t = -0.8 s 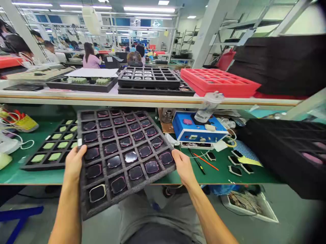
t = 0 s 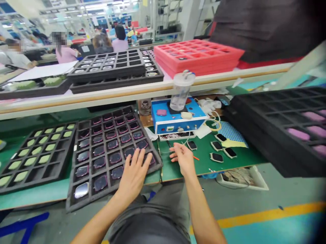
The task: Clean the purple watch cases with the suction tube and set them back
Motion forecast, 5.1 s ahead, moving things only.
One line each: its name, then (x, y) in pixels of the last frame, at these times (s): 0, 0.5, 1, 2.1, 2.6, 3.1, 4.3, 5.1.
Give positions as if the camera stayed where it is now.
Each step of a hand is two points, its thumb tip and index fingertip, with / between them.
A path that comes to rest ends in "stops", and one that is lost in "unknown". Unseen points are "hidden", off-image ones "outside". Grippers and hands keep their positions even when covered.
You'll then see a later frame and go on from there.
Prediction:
clear suction tube: (185, 143) (212, 185) (170, 172) (176, 157) (172, 150) hidden (173, 145) (176, 147)
purple watch case: (151, 160) (151, 160) (151, 160) (140, 167) (128, 160) (129, 152) (145, 132) (139, 137)
left hand: (140, 173)/(149, 157) (137, 173)/(147, 158) (153, 138)/(153, 138) (147, 168)/(146, 166) (136, 156)/(136, 147) (138, 154)/(139, 148) (144, 142)/(138, 139) (143, 145)/(141, 141)
right hand: (176, 145)/(178, 144) (211, 153)/(203, 153) (180, 174)/(167, 181) (153, 153)/(155, 152) (149, 147)/(153, 144) unknown

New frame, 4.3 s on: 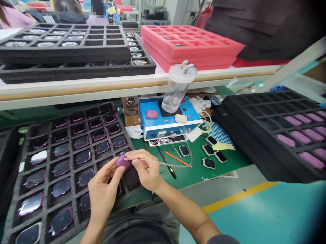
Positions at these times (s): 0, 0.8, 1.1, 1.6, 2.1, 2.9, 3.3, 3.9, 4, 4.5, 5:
clear suction tube: (166, 164) (163, 169) (162, 169) (161, 169) (160, 167) (165, 164) stops
purple watch case: (123, 162) (119, 168) (119, 168) (119, 167) (120, 167) (121, 164) stops
right hand: (133, 161)/(127, 161) (133, 165)/(128, 167) (133, 165)/(127, 167) (133, 165)/(127, 167) (132, 164)/(126, 167) (132, 161)/(127, 163) stops

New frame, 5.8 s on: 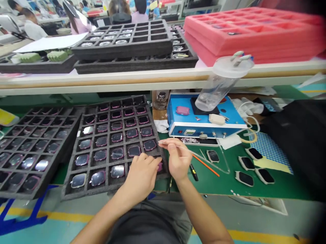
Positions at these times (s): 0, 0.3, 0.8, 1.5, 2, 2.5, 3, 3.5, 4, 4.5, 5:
clear suction tube: (201, 158) (198, 154) (191, 153) (186, 151) (185, 151) (185, 151) (188, 151) stops
purple watch case: (149, 145) (152, 146) (152, 140) (153, 141) (152, 141) (152, 141) stops
left hand: (156, 167)/(162, 160) (152, 151)/(153, 149) (152, 143)/(152, 139) (154, 144)/(154, 140) (154, 144)/(154, 141) (154, 144)/(154, 141) (154, 142)/(153, 139) stops
right hand: (171, 145)/(166, 144) (170, 144)/(166, 142) (163, 142)/(157, 141) (164, 142)/(159, 141) (164, 142)/(159, 141) (163, 142)/(159, 141) (163, 140)/(157, 139) stops

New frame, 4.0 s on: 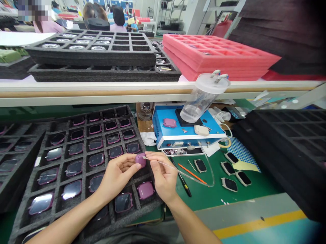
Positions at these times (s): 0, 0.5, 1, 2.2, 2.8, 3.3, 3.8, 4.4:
clear suction tube: (184, 175) (184, 174) (184, 174) (194, 178) (189, 178) (184, 184) (184, 180) (182, 178)
purple watch case: (141, 160) (140, 160) (141, 161) (142, 171) (141, 175) (141, 175) (141, 175) hidden
black watch case: (122, 112) (122, 112) (122, 112) (122, 112) (121, 117) (141, 164) stops
left hand: (143, 165)/(140, 159) (144, 165)/(141, 159) (144, 165)/(141, 159) (139, 176)/(143, 165) (127, 119)/(125, 118) (143, 172)/(144, 165) (144, 169)/(146, 161) (144, 169)/(146, 160)
right hand: (153, 161)/(147, 160) (153, 161)/(147, 161) (153, 161)/(147, 161) (163, 163)/(157, 162) (159, 165)/(154, 163) (158, 170)/(154, 167) (155, 166)/(149, 166) (155, 166)/(149, 166)

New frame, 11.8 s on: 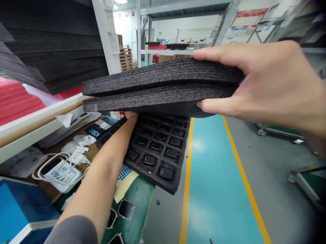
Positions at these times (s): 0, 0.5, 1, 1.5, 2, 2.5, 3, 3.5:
stack of two black foam trays: (163, 87) (134, 141) outside outside outside hidden hidden hidden

